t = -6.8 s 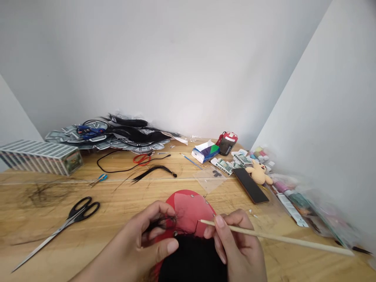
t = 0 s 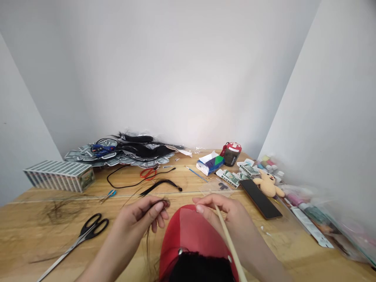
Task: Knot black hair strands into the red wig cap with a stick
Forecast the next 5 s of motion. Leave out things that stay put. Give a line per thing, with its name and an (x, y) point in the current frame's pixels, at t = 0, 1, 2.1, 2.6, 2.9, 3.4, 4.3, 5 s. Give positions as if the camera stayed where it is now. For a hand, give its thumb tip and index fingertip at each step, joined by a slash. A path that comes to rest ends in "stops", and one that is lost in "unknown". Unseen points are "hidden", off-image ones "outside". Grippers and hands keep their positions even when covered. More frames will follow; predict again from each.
wooden stick (hair-knotting needle): (231, 247) (257, 198) (278, 236) (228, 231) (195, 234) (210, 235) (193, 247) (214, 252)
thin bunch of black hair strands: (160, 204) (143, 184) (171, 203) (164, 205) (169, 224) (171, 214) (153, 212) (176, 234)
left hand: (170, 204)/(170, 211) (148, 183)/(147, 183) (158, 208)/(158, 208) (163, 206)/(161, 219) (174, 223)/(174, 238) (155, 208)/(160, 196) (156, 211)/(156, 215) (178, 229)/(174, 232)
right hand: (197, 203)/(194, 210) (259, 187)/(260, 191) (203, 197)/(207, 213) (207, 190)/(205, 192) (177, 226)/(172, 216) (193, 214)/(189, 222) (160, 242)/(156, 245) (179, 229)/(178, 242)

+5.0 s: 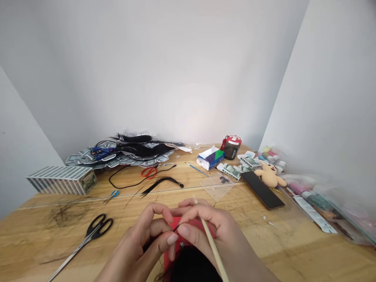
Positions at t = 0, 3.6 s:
wooden stick (hair-knotting needle): (212, 245) (281, 240)
thin bunch of black hair strands: (174, 230) (198, 238)
left hand: (176, 225)/(173, 228) (198, 236)/(202, 254)
right hand: (176, 225)/(176, 237) (214, 234)/(217, 251)

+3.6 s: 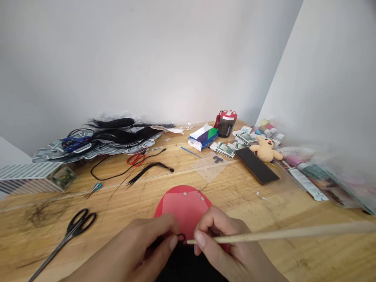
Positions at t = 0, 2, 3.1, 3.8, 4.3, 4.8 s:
wooden stick (hair-knotting needle): (279, 233) (245, 210) hidden (247, 211) (265, 226) (256, 221)
thin bunch of black hair strands: (178, 237) hidden hidden hidden (165, 240) (165, 238)
right hand: (197, 230)/(201, 249) (195, 218)/(199, 237) unknown

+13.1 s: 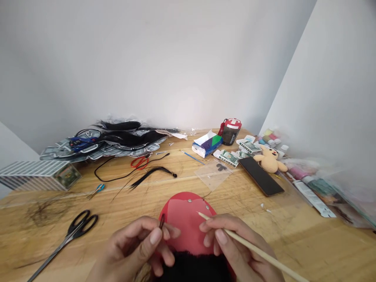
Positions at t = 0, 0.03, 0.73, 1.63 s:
wooden stick (hair-knotting needle): (254, 248) (251, 248) (183, 270) (250, 225)
thin bunch of black hair strands: hidden hidden (139, 235) (146, 225)
right hand: (217, 228)/(206, 231) (217, 228)/(206, 231) (147, 261)/(143, 240) (181, 207)/(188, 215)

